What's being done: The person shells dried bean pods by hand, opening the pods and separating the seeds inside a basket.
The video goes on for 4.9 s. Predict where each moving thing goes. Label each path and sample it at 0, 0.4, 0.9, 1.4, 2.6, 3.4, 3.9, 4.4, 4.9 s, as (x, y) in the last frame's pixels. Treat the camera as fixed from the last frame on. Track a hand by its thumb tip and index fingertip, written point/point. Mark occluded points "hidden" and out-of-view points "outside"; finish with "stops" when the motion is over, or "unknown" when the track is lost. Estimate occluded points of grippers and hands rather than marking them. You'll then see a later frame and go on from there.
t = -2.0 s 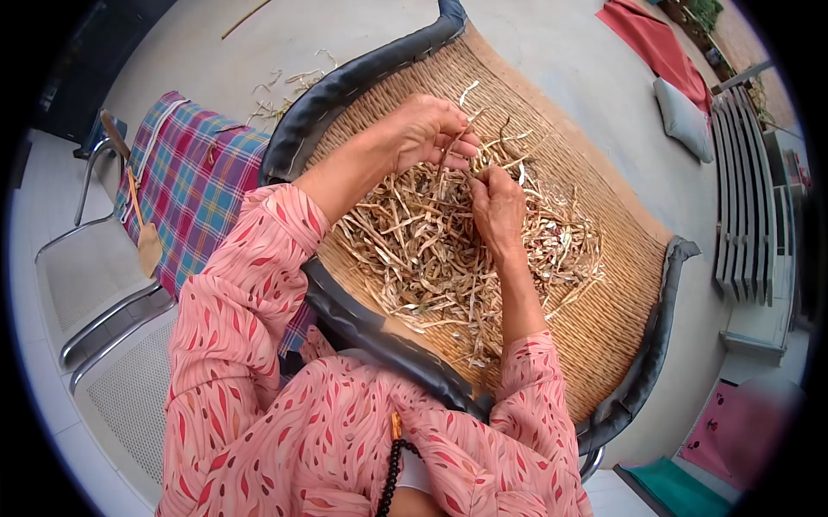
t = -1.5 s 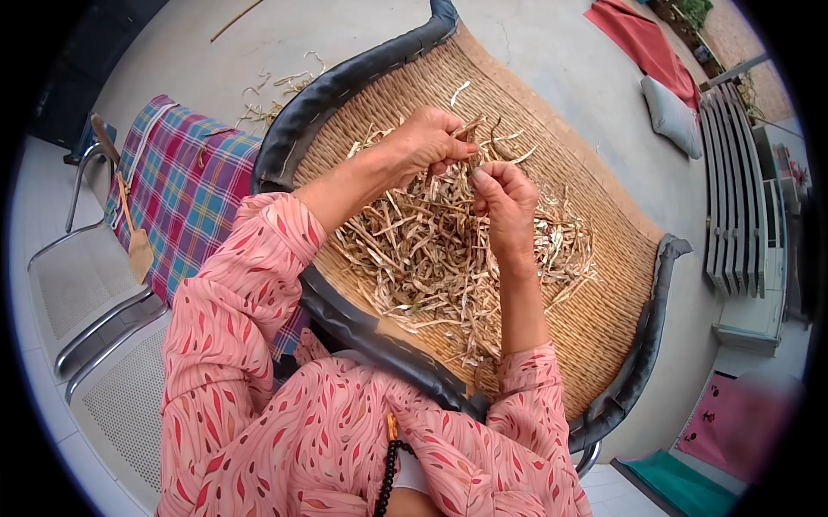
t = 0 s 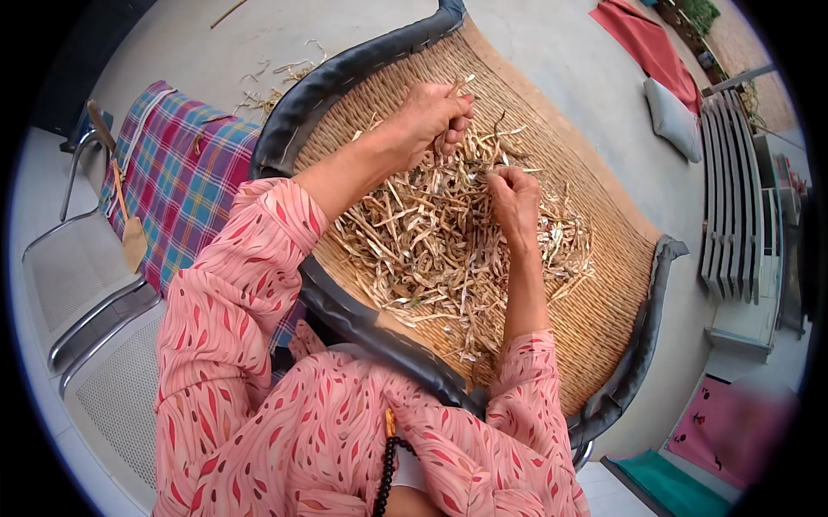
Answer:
dried bean pod husks: (450, 103) (494, 133) (455, 91) (471, 112) (484, 122) hidden hidden hidden hidden
long pale dried bean pod: hidden hidden hidden hidden hidden hidden (473, 127) (447, 85) (475, 111)
yellowish dried bean pod: hidden hidden hidden hidden hidden hidden hidden (481, 139) (502, 164)
left hand: (474, 101)/(467, 112) (509, 153)/(502, 154) (478, 105)/(469, 108) (492, 136)/(484, 134) (494, 142)/(487, 141) (423, 43)/(427, 51) (466, 100)/(474, 112) (459, 104)/(457, 102) (487, 132)/(489, 130)
right hand: (492, 175)/(492, 184) (529, 139)/(518, 146) (523, 155)/(521, 164) (491, 158)/(494, 161) (506, 161)/(497, 164) (493, 182)/(492, 185) (478, 129)/(477, 137) (492, 149)/(492, 147) (521, 154)/(521, 156)

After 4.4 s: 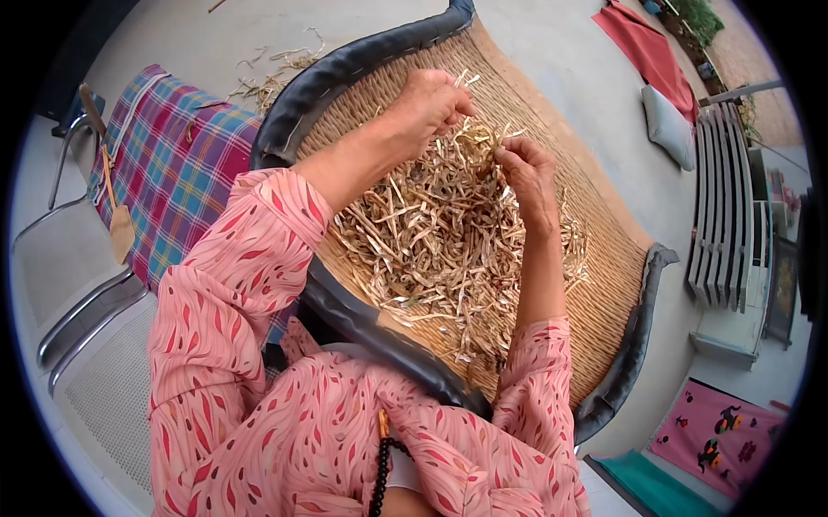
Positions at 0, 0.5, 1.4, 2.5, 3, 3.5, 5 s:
long pale dried bean pod: (461, 83) (489, 112) (498, 118) (497, 103) (510, 139) (507, 122) (528, 172)
yellowish dried bean pod: (489, 140) (512, 167) (508, 164) (515, 166) (522, 169) (524, 160) (541, 183)
left hand: (472, 104)/(469, 101) (500, 134)/(502, 132) (512, 154)/(507, 150) (505, 138)/(498, 133) (499, 161)/(498, 162) (501, 147)/(502, 151) (532, 191)/(523, 196)
right hand: (499, 150)/(499, 149) (533, 159)/(532, 161) (511, 162)/(508, 154) (519, 173)/(516, 173) (551, 167)/(550, 163) (544, 168)/(548, 155) (535, 167)/(540, 163)

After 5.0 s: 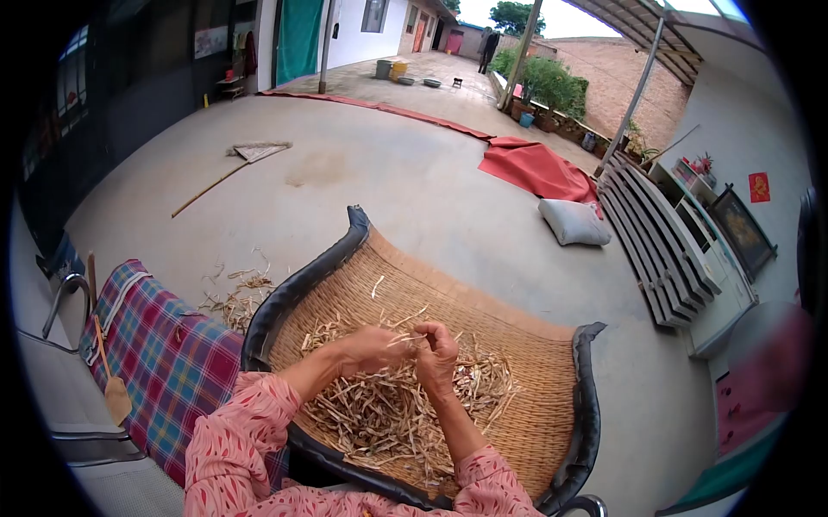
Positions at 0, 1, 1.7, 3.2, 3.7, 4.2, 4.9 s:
long pale dried bean pod: (404, 337) (372, 303) (387, 315) (390, 318) (400, 331) (404, 338) (401, 316)
yellowish dried bean pod: (419, 340) (392, 335) (400, 341) (403, 349) (406, 351) (401, 352) (401, 333)
left hand: (410, 347)/(407, 352) (383, 311)/(382, 318) (393, 333)/(394, 337) (394, 344)/(396, 334) (405, 343)/(403, 340) (399, 347)/(392, 340) (401, 326)/(397, 329)
right hand: (416, 332)/(418, 328) (397, 338)/(397, 332) (406, 334)/(402, 332) (409, 334)/(408, 333) (407, 333)/(406, 334) (404, 337)/(404, 336) (396, 327)/(390, 328)

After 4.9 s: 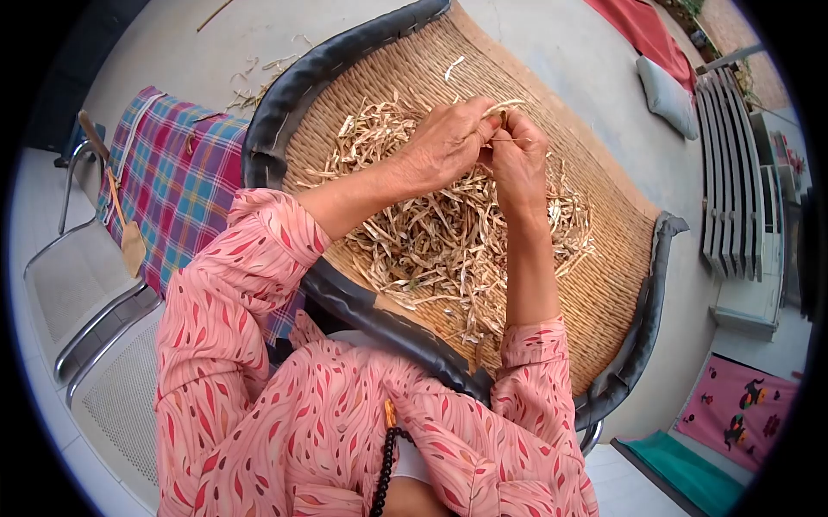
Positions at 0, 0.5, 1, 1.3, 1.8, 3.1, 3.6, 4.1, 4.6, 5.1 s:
long pale dried bean pod: (502, 106) (455, 62) (488, 118) (484, 111) (462, 83) (473, 108) (487, 111) (484, 82) (402, 27) (438, 51)
left hand: (502, 122)/(489, 125) (496, 86)/(467, 98) (500, 147)/(495, 149) (490, 141)/(485, 142) (474, 114)/(470, 112) (494, 144)/(486, 141) (498, 141)/(495, 146) (502, 107)/(497, 107) (433, 42)/(439, 50) (452, 72)/(452, 72)
right hand: (489, 121)/(480, 121) (472, 166)/(480, 155) (511, 131)/(508, 134) (499, 132)/(500, 137) (512, 130)/(505, 135) (512, 125)/(506, 135) (508, 118)/(503, 129) (511, 93)/(501, 104) (470, 120)/(454, 114) (513, 115)/(509, 107)

